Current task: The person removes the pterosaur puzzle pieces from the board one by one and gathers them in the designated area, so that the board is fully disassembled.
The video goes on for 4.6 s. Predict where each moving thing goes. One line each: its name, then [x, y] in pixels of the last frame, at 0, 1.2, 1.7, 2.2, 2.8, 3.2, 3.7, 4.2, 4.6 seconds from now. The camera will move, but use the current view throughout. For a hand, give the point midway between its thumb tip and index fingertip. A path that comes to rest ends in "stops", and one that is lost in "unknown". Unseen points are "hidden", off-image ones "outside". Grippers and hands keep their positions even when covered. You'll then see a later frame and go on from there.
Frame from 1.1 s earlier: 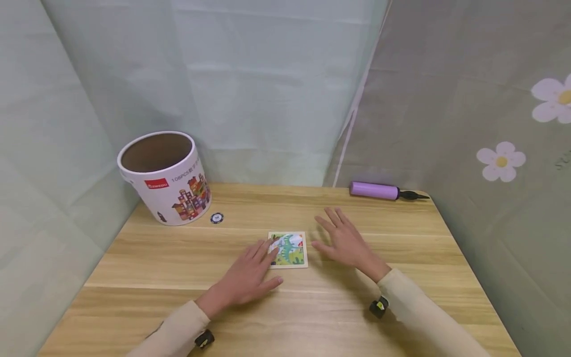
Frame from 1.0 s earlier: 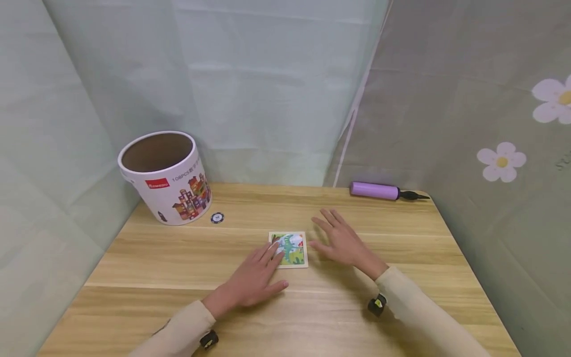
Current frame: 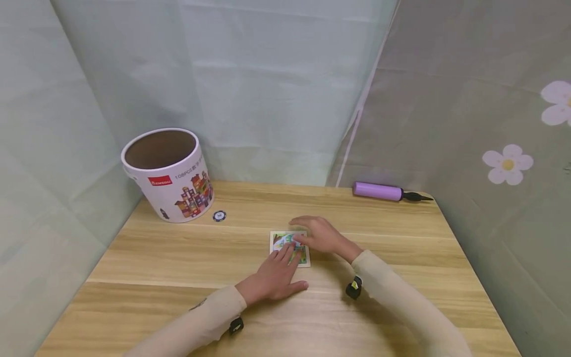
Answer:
puzzle corner piece with dark tree pattern: [278, 238] [278, 238] [278, 238] [278, 238] [278, 239] [290, 230] [315, 228] [328, 234] [329, 236]
right hand: [282, 230] [265, 239] [265, 239] [265, 238] [266, 233] [280, 223] [307, 221] [319, 228] [320, 231]

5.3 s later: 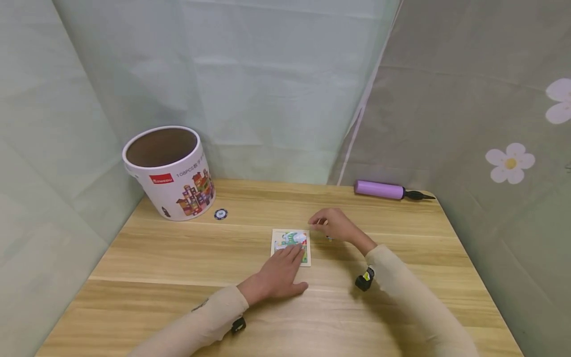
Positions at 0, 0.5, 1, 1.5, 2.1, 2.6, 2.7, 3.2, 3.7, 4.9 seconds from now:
green and white puzzle edge piece: [291, 236] [291, 236] [291, 236] [291, 236] [289, 238] [289, 237] [289, 237] [290, 237] [303, 232] [346, 236]
right hand: [301, 226] [284, 230] [276, 234] [274, 238] [274, 237] [275, 235] [276, 235] [276, 231] [291, 225] [333, 231]

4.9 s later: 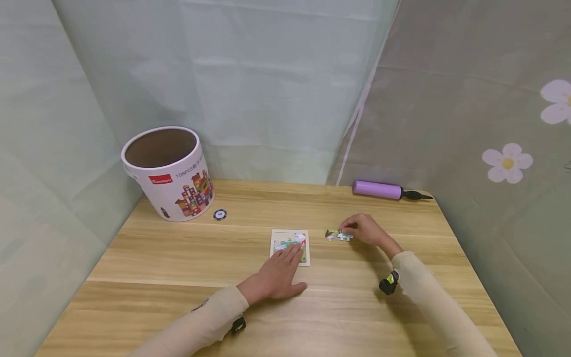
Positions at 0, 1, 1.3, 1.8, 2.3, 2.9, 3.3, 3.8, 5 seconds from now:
white puzzle corner piece with red spot: [301, 237] [301, 237] [301, 237] [301, 237] [301, 237] [301, 238] [300, 236] [302, 237] [352, 234]
right hand: [332, 231] [307, 229] [294, 231] [287, 236] [285, 241] [286, 240] [288, 235] [290, 231] [341, 228]

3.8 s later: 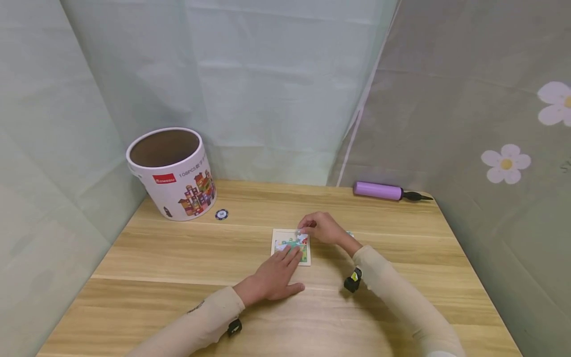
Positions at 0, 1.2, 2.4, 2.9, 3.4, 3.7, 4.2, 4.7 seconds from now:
white puzzle corner piece with red spot: [302, 236] [351, 234] [362, 237] stops
right hand: [290, 230] [341, 227] [350, 230] [332, 225] [304, 228] [290, 232] [273, 237] [269, 240]

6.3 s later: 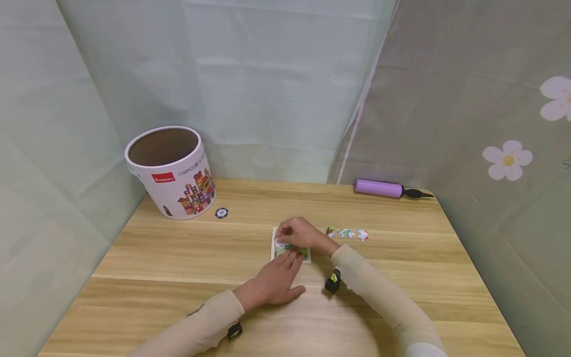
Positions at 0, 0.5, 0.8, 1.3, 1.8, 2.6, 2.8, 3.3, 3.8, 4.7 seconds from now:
pale blue and white puzzle edge piece: [281, 242] [279, 242] [289, 238] [313, 234] [329, 242] [333, 247] stops
right hand: [267, 241] [265, 238] [274, 233] [300, 230] [316, 238] [320, 244] [320, 243] [315, 237] [303, 236] [281, 240]

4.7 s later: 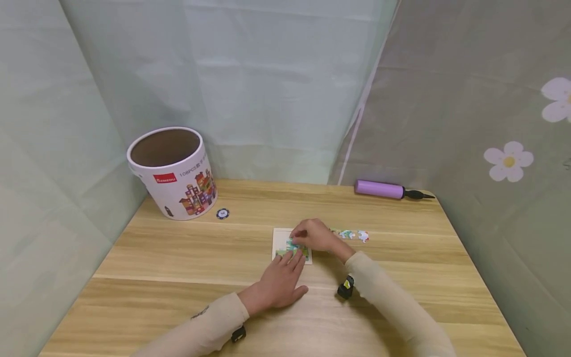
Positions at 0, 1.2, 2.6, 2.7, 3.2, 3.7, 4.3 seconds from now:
teal pterosaur body puzzle piece: [293, 245] [292, 246] [317, 236] [323, 236] [343, 242] [351, 248] [349, 251]
right hand: [281, 240] [281, 242] [309, 227] [314, 228] [336, 234] [344, 242] [339, 245]

